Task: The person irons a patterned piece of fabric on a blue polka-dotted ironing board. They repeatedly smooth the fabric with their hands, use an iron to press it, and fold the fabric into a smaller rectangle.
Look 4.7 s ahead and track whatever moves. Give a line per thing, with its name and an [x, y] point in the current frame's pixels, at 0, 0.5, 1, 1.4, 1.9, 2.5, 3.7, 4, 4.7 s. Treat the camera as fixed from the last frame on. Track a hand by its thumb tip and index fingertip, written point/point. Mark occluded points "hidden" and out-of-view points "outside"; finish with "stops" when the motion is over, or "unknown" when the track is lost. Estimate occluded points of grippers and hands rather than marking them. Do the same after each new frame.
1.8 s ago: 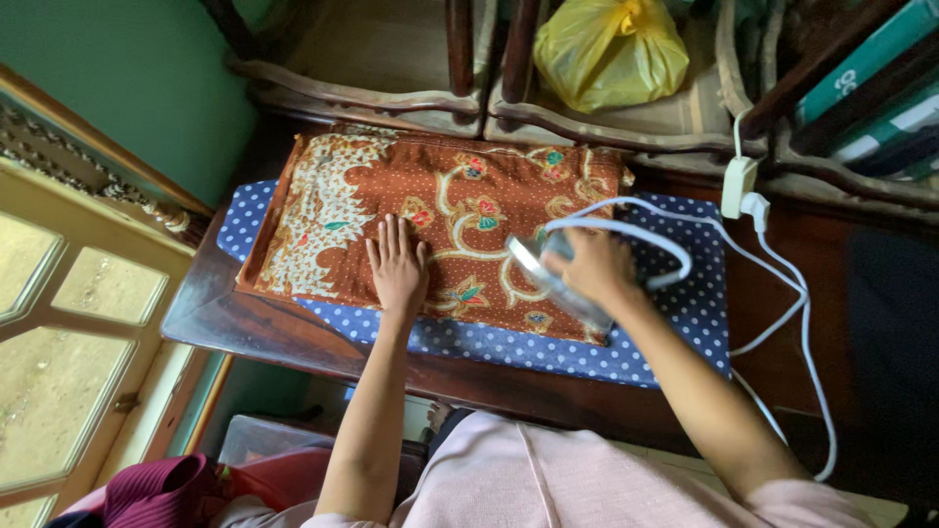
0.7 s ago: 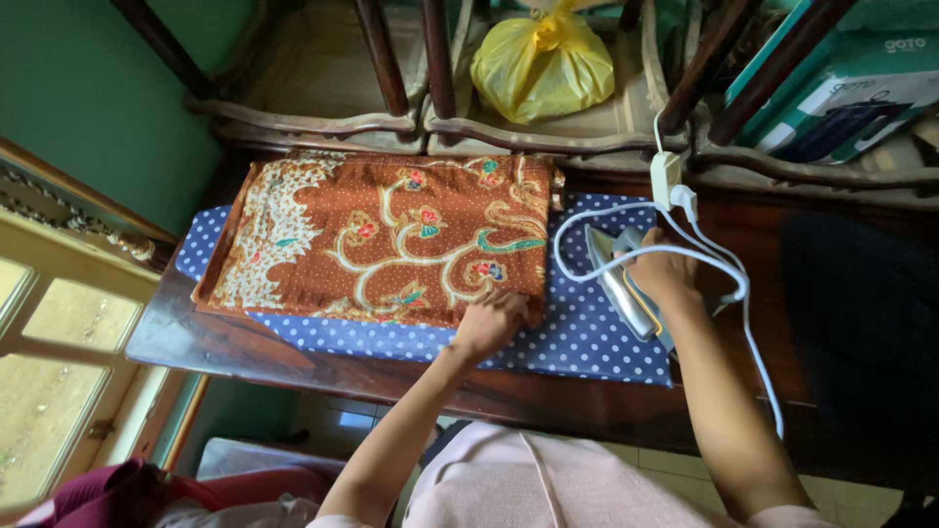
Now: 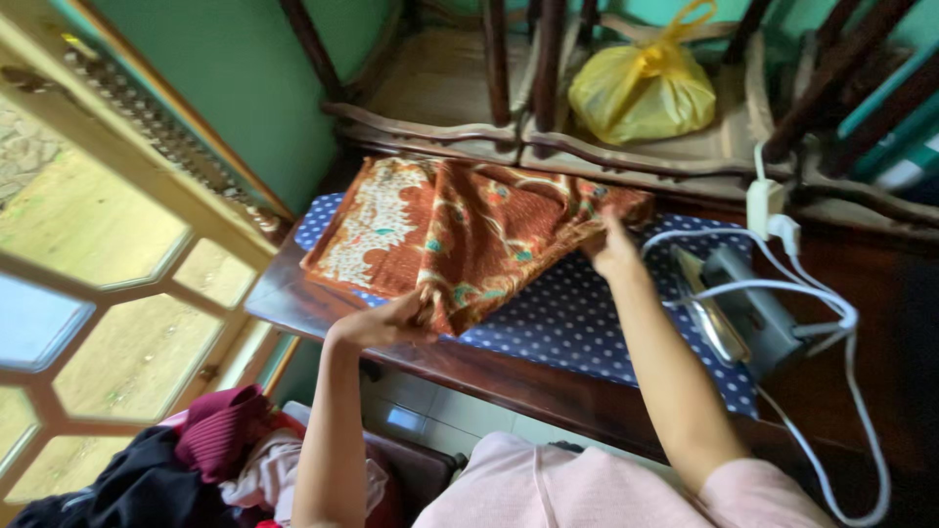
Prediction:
brown patterned batik fabric: [462, 235] [433, 245] [436, 260] [433, 257] [423, 275] [529, 372] [496, 406] [474, 391] [475, 298]
left hand: [433, 337]/[443, 286] [406, 290]/[412, 294] [456, 296]/[460, 280] [454, 291]/[457, 283] [474, 267]/[477, 247] [543, 301]/[537, 305] [357, 324]/[358, 325] [326, 312]/[327, 304] [327, 197]/[328, 191]
right hand: [612, 199]/[594, 202] [525, 249]/[517, 242] [589, 362]/[579, 364] [481, 244]/[511, 208] [499, 262]/[492, 253] [621, 401]/[620, 376] [692, 413]/[680, 394] [670, 389]/[683, 379] [627, 206]/[635, 201]

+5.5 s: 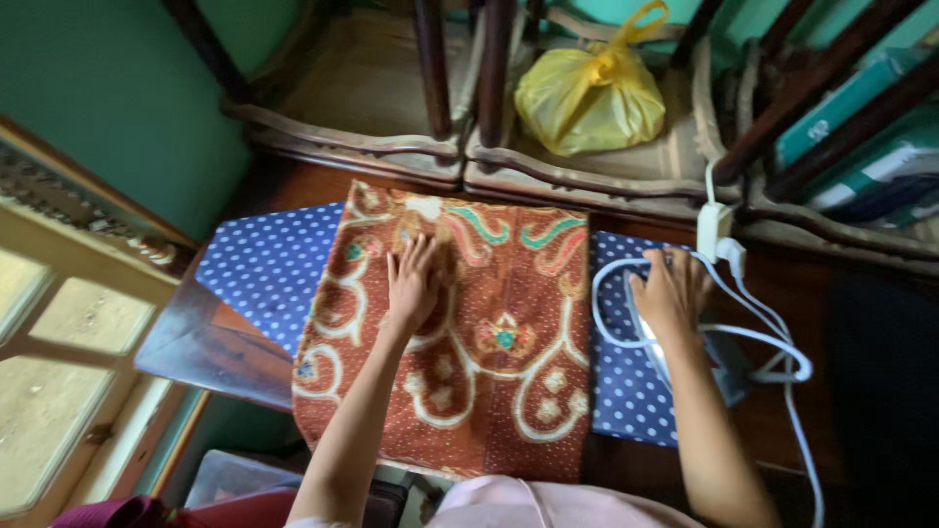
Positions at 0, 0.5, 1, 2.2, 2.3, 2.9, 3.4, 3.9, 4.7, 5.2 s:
gray corded clothes iron: [687, 337] [693, 336] [495, 322] [373, 210] [373, 239] [369, 221] [429, 305] [472, 313] [542, 310] [644, 320]
left hand: [434, 269]/[429, 240] [433, 284]/[429, 258] [349, 303]/[346, 285] [308, 292]/[311, 285] [307, 291]/[308, 284] [303, 292]/[297, 284] [303, 297]/[302, 287] [365, 287]/[361, 263] [409, 277]/[397, 247] [375, 288]/[359, 263]
right hand: [632, 280]/[651, 255] [679, 312]/[686, 286] [477, 323]/[463, 305] [357, 207]/[370, 180] [359, 238]/[373, 224] [353, 215]/[369, 188] [414, 304]/[436, 291] [452, 304]/[473, 273] [523, 286]/[553, 266] [632, 275]/[669, 261]

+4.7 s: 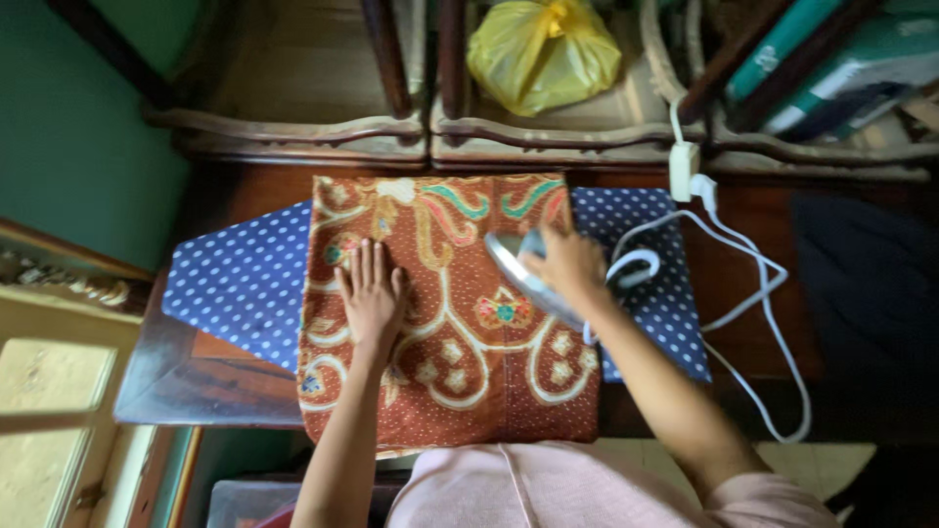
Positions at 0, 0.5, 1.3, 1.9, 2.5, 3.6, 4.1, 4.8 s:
brown patterned batik fabric: [448, 311] [448, 311] [448, 303] [437, 272] [437, 272] [437, 272] [447, 272] [432, 255]
gray corded clothes iron: [546, 279] [646, 269] [653, 264] [653, 264] [603, 270] [577, 288] [643, 264] [636, 261]
left hand: [399, 270]/[378, 241] [365, 289]/[341, 266] [291, 224]/[290, 227] [380, 230]/[368, 205] [540, 357]/[540, 330] [364, 315]/[353, 300] [327, 267]/[294, 271] [405, 274]/[393, 244]
right hand: [519, 257]/[544, 231] [623, 226]/[658, 206] [576, 169]/[574, 175] [597, 191]/[614, 162] [581, 248]/[594, 221] [547, 274]/[565, 236] [592, 223]/[601, 197] [588, 206]/[590, 193]

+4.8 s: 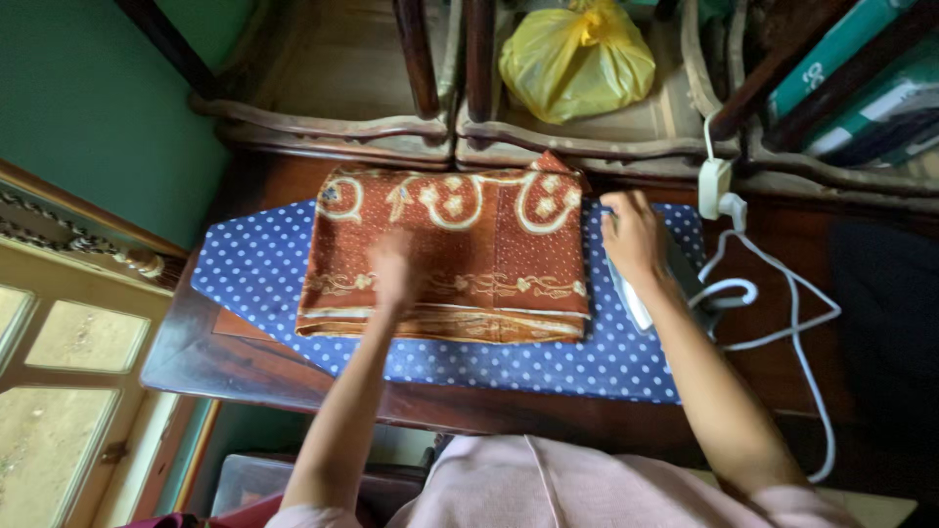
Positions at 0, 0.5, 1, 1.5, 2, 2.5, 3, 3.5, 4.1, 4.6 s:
brown patterned batik fabric: [448, 252] [453, 256] [453, 263] [455, 265] [461, 268] [461, 275] [458, 270] [459, 274] [459, 269] [450, 257]
gray corded clothes iron: [653, 276] [665, 275] [665, 275] [665, 275] [665, 275] [660, 291] [563, 274] [556, 276] [528, 305] [458, 326]
left hand: [420, 269]/[411, 239] [530, 328]/[531, 315] [534, 329]/[532, 314] [538, 335]/[534, 318] [545, 340]/[540, 321] [566, 354]/[569, 349] [591, 357]/[589, 345] [579, 380]/[588, 373] [339, 338]/[302, 330] [307, 332]/[296, 328]
right hand: [606, 215]/[609, 202] [578, 343]/[587, 340] [588, 337]/[590, 336] [583, 345]/[592, 345] [577, 355]/[597, 352] [657, 270]/[678, 239] [544, 264]/[543, 235] [531, 263]/[534, 233] [499, 288]/[512, 256] [423, 318]/[435, 281]

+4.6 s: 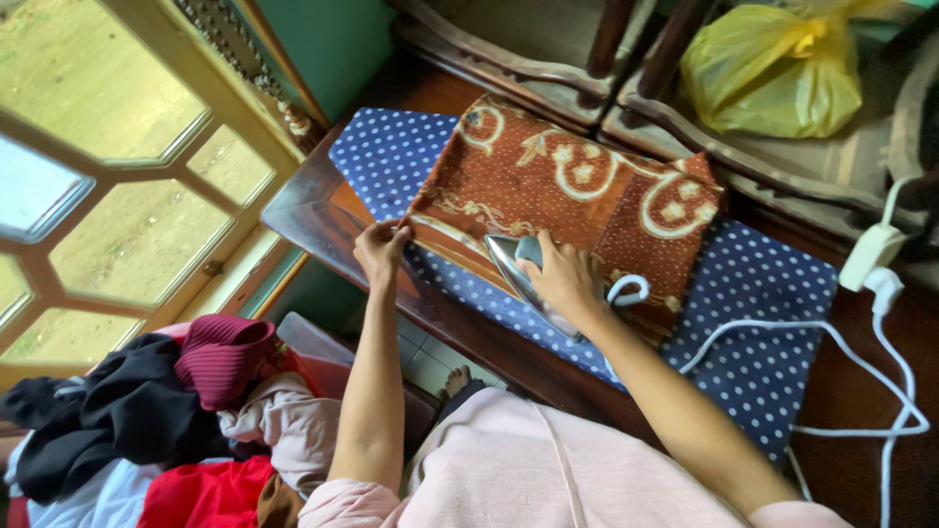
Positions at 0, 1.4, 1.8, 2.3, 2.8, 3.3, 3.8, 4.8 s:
brown patterned batik fabric: [565, 217] [545, 202] [558, 201] [548, 205] [542, 207] [545, 209] [558, 207] [558, 207]
gray corded clothes iron: [543, 283] [454, 244] [445, 244] [520, 256] [497, 232] [490, 240] [461, 250] [535, 211]
left hand: [404, 227]/[395, 220] [395, 234]/[390, 233] [383, 221]/[384, 217] [401, 240]/[393, 230] [391, 224]/[385, 219] [383, 235]/[383, 231] [377, 207]/[376, 203] [475, 184]/[468, 158]
right hand: [518, 261]/[543, 232] [430, 231]/[445, 206] [420, 239]/[434, 213] [501, 234]/[527, 218] [475, 214]/[495, 191] [474, 230]/[489, 215] [442, 248]/[452, 224] [514, 192]/[534, 172]

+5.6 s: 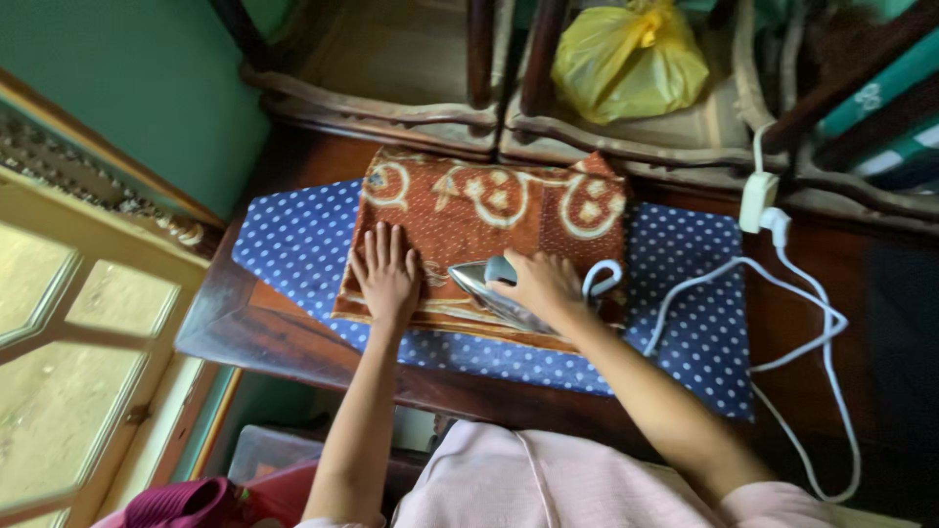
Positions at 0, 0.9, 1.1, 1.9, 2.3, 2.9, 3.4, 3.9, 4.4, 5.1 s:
brown patterned batik fabric: [487, 249] [501, 252] [498, 254] [521, 217] [505, 256] [498, 279] [499, 279] [499, 278] [490, 276] [493, 274]
gray corded clothes iron: [511, 293] [707, 275] [707, 275] [707, 275] [707, 275] [707, 275] [707, 275] [707, 275] [707, 275] [692, 273]
left hand: [409, 251]/[393, 223] [367, 290]/[377, 273] [350, 271]/[358, 257] [366, 230]/[396, 233] [367, 288]/[366, 287] [351, 286]/[345, 270] [382, 233]/[372, 226] [401, 183]/[393, 169] [468, 225]/[455, 194] [432, 242]/[412, 217]
right hand: [494, 283]/[517, 275] [622, 297]/[600, 293] [637, 284]/[622, 264] [659, 200]/[641, 204] [619, 303]/[631, 280] [612, 273]/[638, 240] [622, 237]/[629, 234] [633, 226]/[634, 226] [607, 210]/[609, 209] [688, 238]/[717, 228]

